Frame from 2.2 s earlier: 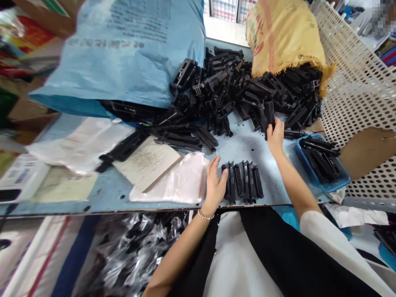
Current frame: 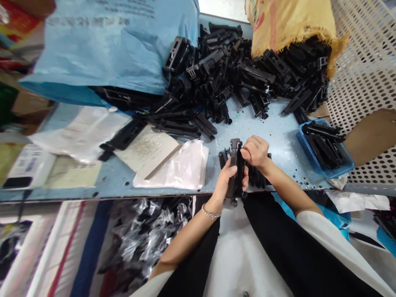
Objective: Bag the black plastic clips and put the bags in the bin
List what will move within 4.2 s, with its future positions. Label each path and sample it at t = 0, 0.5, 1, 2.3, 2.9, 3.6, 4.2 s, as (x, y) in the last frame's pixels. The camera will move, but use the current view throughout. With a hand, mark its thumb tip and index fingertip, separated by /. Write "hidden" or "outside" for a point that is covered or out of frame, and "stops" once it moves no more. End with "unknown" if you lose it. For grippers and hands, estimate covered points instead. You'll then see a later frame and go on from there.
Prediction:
black plastic clip: (223, 160) (223, 160) (223, 160) (223, 160) (223, 160) (205, 170) (171, 149)
black plastic clip: (235, 168) (213, 164) hidden (174, 166) (151, 179) hidden hidden
clear plastic bag: hidden hidden hidden hidden hidden (193, 163) (183, 167)
left hand: (238, 164)/(240, 158) (214, 155)/(215, 151) unknown
right hand: (236, 147)/(241, 151) (219, 194)/(226, 184) (227, 147)/(228, 147) (208, 167)/(201, 176) (196, 201)/(189, 184) (229, 155)/(222, 153) (197, 157)/(198, 159)

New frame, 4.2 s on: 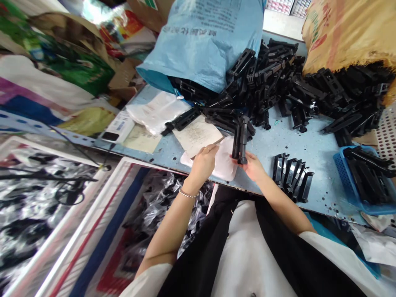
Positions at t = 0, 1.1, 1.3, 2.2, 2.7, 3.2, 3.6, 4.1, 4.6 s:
black plastic clip: (280, 171) (278, 173) (258, 168) (237, 166) (211, 169) hidden hidden hidden hidden
black plastic clip: (293, 177) (293, 177) (293, 177) (293, 177) (293, 177) (290, 179) (256, 154) (243, 132) (240, 166)
clear plastic bag: (223, 158) (131, 237) hidden hidden hidden hidden hidden hidden hidden
clear plastic bag: hidden hidden (227, 157) (226, 158) (210, 166) hidden hidden hidden hidden
left hand: (213, 155)/(222, 150) (165, 195)/(162, 201) (220, 162)/(219, 162) (213, 155)/(222, 143) (216, 194)/(222, 185) unknown
right hand: (240, 153)/(238, 155) (281, 161)/(271, 163) (269, 162)/(262, 159) (241, 174)/(238, 180) (236, 183)/(231, 176) (295, 166)/(284, 164) (264, 160)/(261, 159) (236, 145)/(239, 147) (243, 172)/(238, 178)

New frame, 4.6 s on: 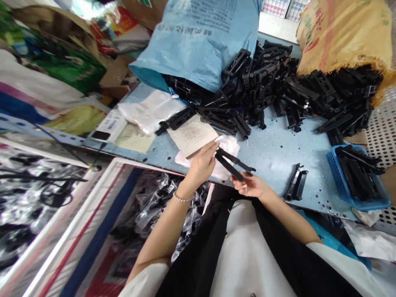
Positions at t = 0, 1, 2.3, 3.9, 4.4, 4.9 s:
black plastic clip: (235, 165) (142, 206) hidden hidden hidden hidden
black plastic clip: (296, 182) (297, 183) (237, 168) hidden hidden hidden
black plastic clip: (242, 126) (242, 126) (242, 126) (244, 130) (263, 163) (262, 165)
clear plastic bag: (224, 157) (140, 206) hidden hidden hidden hidden
left hand: (213, 159)/(222, 146) (156, 193)/(149, 202) (208, 155)/(217, 142) unknown
right hand: (238, 171)/(233, 177) (297, 187)/(307, 193) (239, 172)/(235, 178) (249, 134)/(248, 137) (273, 159)/(271, 156) (272, 161)/(274, 166)

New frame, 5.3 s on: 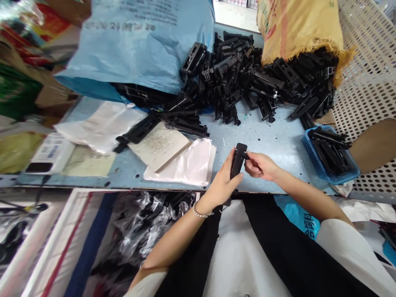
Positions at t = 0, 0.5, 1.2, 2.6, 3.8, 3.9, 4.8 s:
black plastic clip: (238, 163) (228, 157) (248, 161) (262, 154) stops
black plastic clip: hidden (266, 110) (269, 110) (244, 164) (257, 168) stops
black plastic clip: hidden hidden hidden (238, 108) (225, 144) (219, 143) (246, 168)
left hand: (242, 173)/(234, 147) (236, 158)/(228, 142) (243, 155)/(240, 145) (240, 157)/(237, 147) (228, 145)/(220, 132) (222, 145)/(213, 134) (235, 136)/(230, 127)
right hand: (247, 150)/(249, 168) (234, 178)/(239, 174) (267, 117)/(268, 122) (239, 105)/(245, 103) (232, 166)/(236, 169) (231, 159)/(236, 164) (246, 163)/(243, 165)

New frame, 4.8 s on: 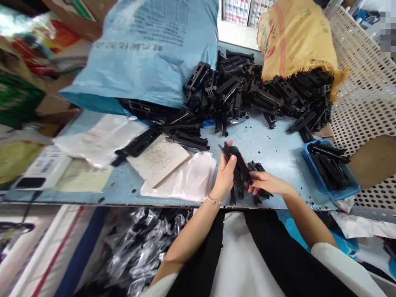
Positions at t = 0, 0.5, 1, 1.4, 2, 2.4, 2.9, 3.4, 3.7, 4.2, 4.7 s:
black plastic clip: (262, 175) (262, 175) (262, 175) (262, 175) (262, 175) (262, 175) (262, 175) (266, 177) (270, 177) (273, 174) (273, 174)
black plastic clip: (238, 165) (228, 178) (222, 174) (234, 180) (225, 179) (225, 179) (225, 179) (225, 179) (229, 180) (230, 181) (232, 183)
black plastic clip: hidden hidden hidden (237, 135) (243, 149) (255, 157) (230, 166) (219, 162) (222, 172) (235, 168) (202, 150)
clear plastic bag: hidden hidden hidden hidden hidden hidden hidden hidden hidden (198, 173) (193, 183)
left hand: (235, 153)/(231, 142) (228, 164)/(228, 156) (222, 161)/(219, 156) (237, 167)/(234, 158) (243, 152)/(240, 143) (257, 171)/(248, 154) (235, 171)/(224, 150) (226, 166)/(218, 154) (224, 167)/(223, 161) (200, 177)/(198, 179) (191, 175)/(192, 176)
right hand: (246, 179)/(243, 180) (240, 167)/(244, 173) (230, 196)/(237, 193) (252, 166)/(254, 170) (259, 159)/(257, 160) (264, 154)/(261, 146) (245, 160)/(244, 173) (260, 167)/(261, 163) (268, 171)/(271, 161) (229, 180)/(233, 179) (205, 157)/(202, 162)

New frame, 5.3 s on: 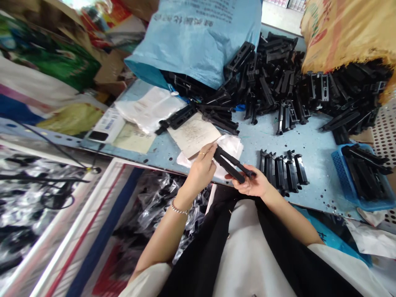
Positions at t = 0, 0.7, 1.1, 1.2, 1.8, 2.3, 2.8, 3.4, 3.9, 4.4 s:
black plastic clip: (265, 166) (265, 166) (266, 171) (266, 170) (261, 161) (239, 141) (238, 154) (237, 161) (238, 156) (166, 202)
black plastic clip: (233, 164) (206, 169) (125, 237) (138, 213) hidden hidden hidden hidden hidden hidden
clear plastic bag: (225, 154) (206, 167) (115, 249) (98, 265) hidden hidden hidden hidden hidden hidden
clear plastic bag: hidden hidden hidden hidden (226, 157) (222, 159) (222, 159) (229, 153) (237, 153) (124, 241)
left hand: (210, 160)/(217, 143) (222, 194)/(232, 182) (132, 224)/(124, 231) (145, 211)/(144, 213) (224, 156)/(220, 159) (213, 159)/(222, 159) (204, 156)/(216, 150) (217, 168)/(230, 150) (242, 186)/(253, 174) (171, 202)/(171, 206)
right hand: (242, 165)/(230, 177) (225, 203)/(216, 185) (264, 174)/(266, 170) (266, 175)/(271, 170) (262, 170)/(259, 162) (238, 147)/(237, 147) (248, 157)/(239, 164) (238, 164)/(229, 166) (234, 173)/(236, 172) (279, 178)/(282, 176)

